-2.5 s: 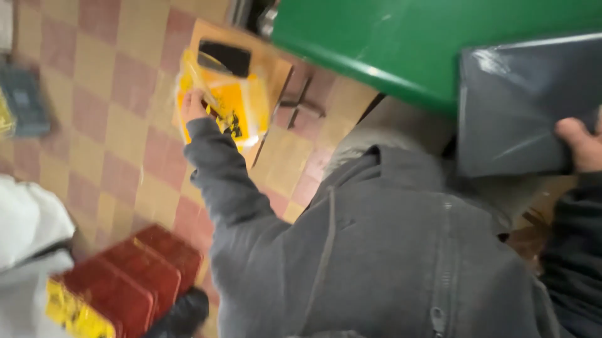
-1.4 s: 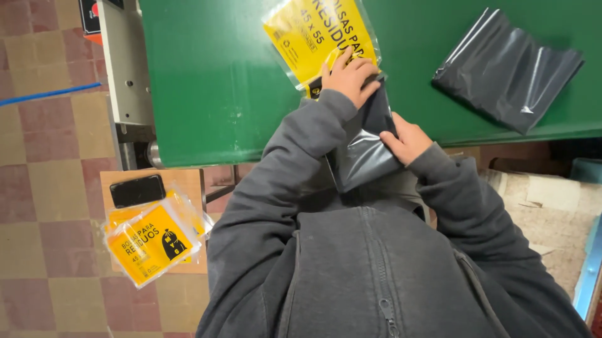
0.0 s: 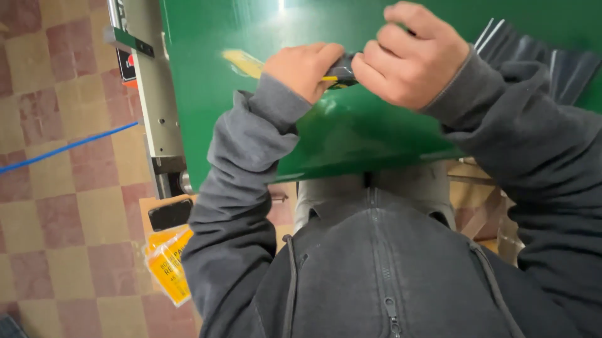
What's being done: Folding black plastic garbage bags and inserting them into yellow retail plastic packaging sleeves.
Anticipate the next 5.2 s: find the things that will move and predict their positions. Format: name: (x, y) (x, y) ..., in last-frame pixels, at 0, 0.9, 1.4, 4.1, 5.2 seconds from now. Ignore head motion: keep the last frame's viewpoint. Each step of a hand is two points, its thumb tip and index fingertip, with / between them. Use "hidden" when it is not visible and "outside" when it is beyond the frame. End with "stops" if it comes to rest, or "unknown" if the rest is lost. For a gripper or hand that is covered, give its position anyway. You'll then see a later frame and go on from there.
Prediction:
folded black garbage bag bundle: (346, 70) (496, 286) outside hidden hidden
yellow printed packaging sleeve: (268, 69) (565, 280) outside hidden hidden
folded black garbage bag bundle: (538, 61) (538, 61) (538, 61) hidden (428, 153)
yellow printed packaging sleeve: hidden hidden hidden (185, 180) (400, 45)
left hand: (327, 80)/(338, 52) (446, 235)/(440, 228) outside (229, 172)/(227, 168) (453, 96)/(455, 79)
right hand: (374, 64)/(368, 53) (563, 311)/(578, 312) outside unknown

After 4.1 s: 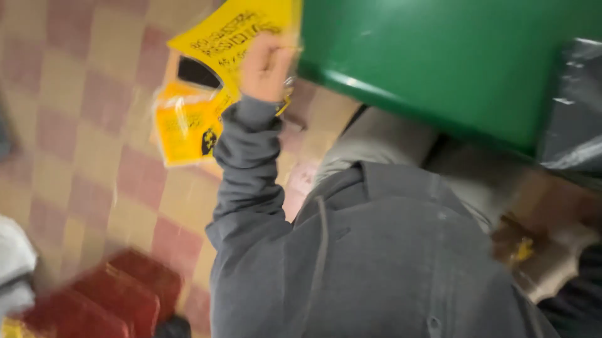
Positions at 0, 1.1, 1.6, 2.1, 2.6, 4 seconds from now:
folded black garbage bag bundle: hidden (482, 158) (466, 163) (593, 77) outside outside
yellow printed packaging sleeve: (240, 39) (561, 18) (544, 16) outside outside outside
left hand: (290, 58)/(290, 53) (568, 110)/(585, 93) (575, 100)/(586, 95) outside outside outside

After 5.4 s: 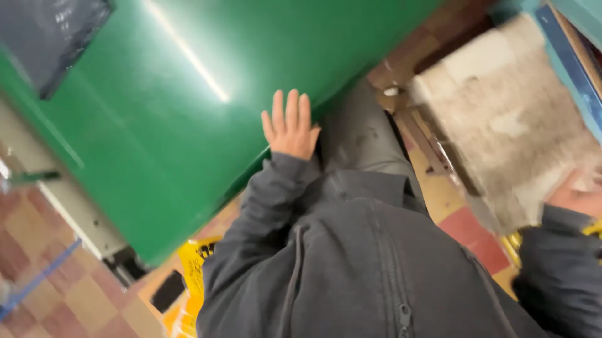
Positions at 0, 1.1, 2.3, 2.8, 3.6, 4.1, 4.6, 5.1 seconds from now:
folded black garbage bag bundle: hidden (270, 12) (260, 4) (292, 17) (284, 29) (324, 8) (282, 43) (282, 43)
folded black garbage bag bundle: (47, 33) (47, 33) (47, 33) (47, 33) (47, 33) (47, 33) (47, 33) (129, 200)
left hand: (317, 128)/(300, 96) (265, 90)/(264, 91) (219, 40)/(222, 57) (227, 33)/(213, 25) (293, 117)/(292, 108) (280, 27)/(272, 26) (234, 175)/(187, 150) (162, 251)/(145, 241)

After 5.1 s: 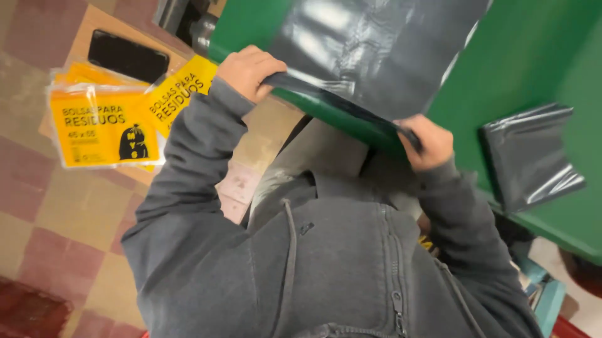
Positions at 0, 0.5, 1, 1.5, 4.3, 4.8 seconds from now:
yellow printed packaging sleeve: (182, 94) (182, 94) (182, 94) (182, 94) (193, 106) outside
folded black garbage bag bundle: (376, 52) (416, 40) (397, 53) (393, 50) hidden (446, 138)
left hand: (273, 86)/(288, 64) outside outside outside (203, 108)/(202, 102) (435, 45)/(453, 37)
right hand: (404, 141)/(403, 128) outside outside (423, 106)/(422, 90) unknown

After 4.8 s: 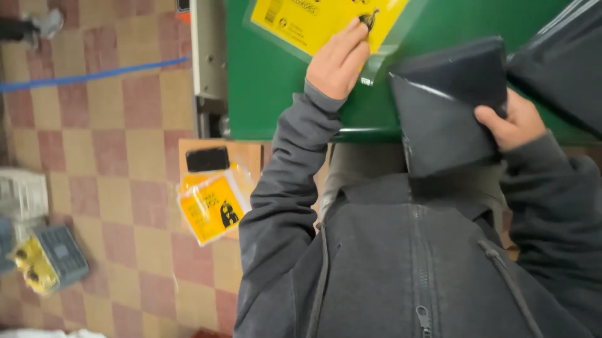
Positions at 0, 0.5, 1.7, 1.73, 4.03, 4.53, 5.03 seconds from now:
yellow printed packaging sleeve: (325, 21) (380, 37) (384, 29) (382, 25) (348, 246) (432, 146) (511, 51)
folded black garbage bag bundle: (451, 108) (449, 136) (416, 114) (418, 111) hidden hidden hidden
yellow printed packaging sleeve: (213, 207) (213, 207) (213, 207) (213, 207) (213, 207) (213, 204) (248, 122)
left hand: (358, 55)/(363, 44) (389, 83)/(386, 65) (413, 66)/(422, 48) (411, 68)/(421, 51) (302, 221)/(300, 209) (242, 193)/(232, 195) (267, 134)/(268, 136)
right hand: (477, 111)/(476, 86) (482, 139)/(480, 118) (429, 97)/(437, 70) (430, 93)/(442, 62) unknown

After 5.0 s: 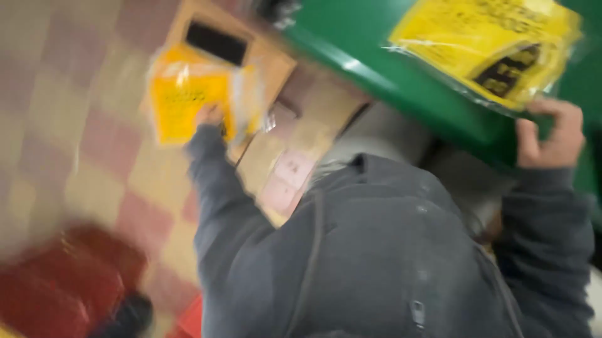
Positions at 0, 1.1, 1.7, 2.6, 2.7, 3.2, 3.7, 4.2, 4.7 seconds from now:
yellow printed packaging sleeve: (489, 45) (293, 29) stops
folded black garbage bag bundle: hidden (538, 146) (477, 114) (454, 118) (460, 116) (466, 109) (508, 50) outside outside
yellow printed packaging sleeve: (193, 99) (509, 6) (501, 2) outside outside outside outside (596, 14) outside
left hand: (217, 113)/(217, 117) (476, 74)/(476, 58) (494, 78)/(512, 41) (522, 41)/(532, 35) (530, 38)/(542, 33) (508, 42)/(535, 25) (480, 16)/outside outside (535, 137)/(576, 130)
right hand: (524, 124)/(540, 116) (554, 168)/(555, 155) (490, 138)/(502, 111) (470, 137)/(482, 115) (475, 135)/(484, 109) (486, 117)/(478, 101) (547, 43)/(562, 21) outside outside

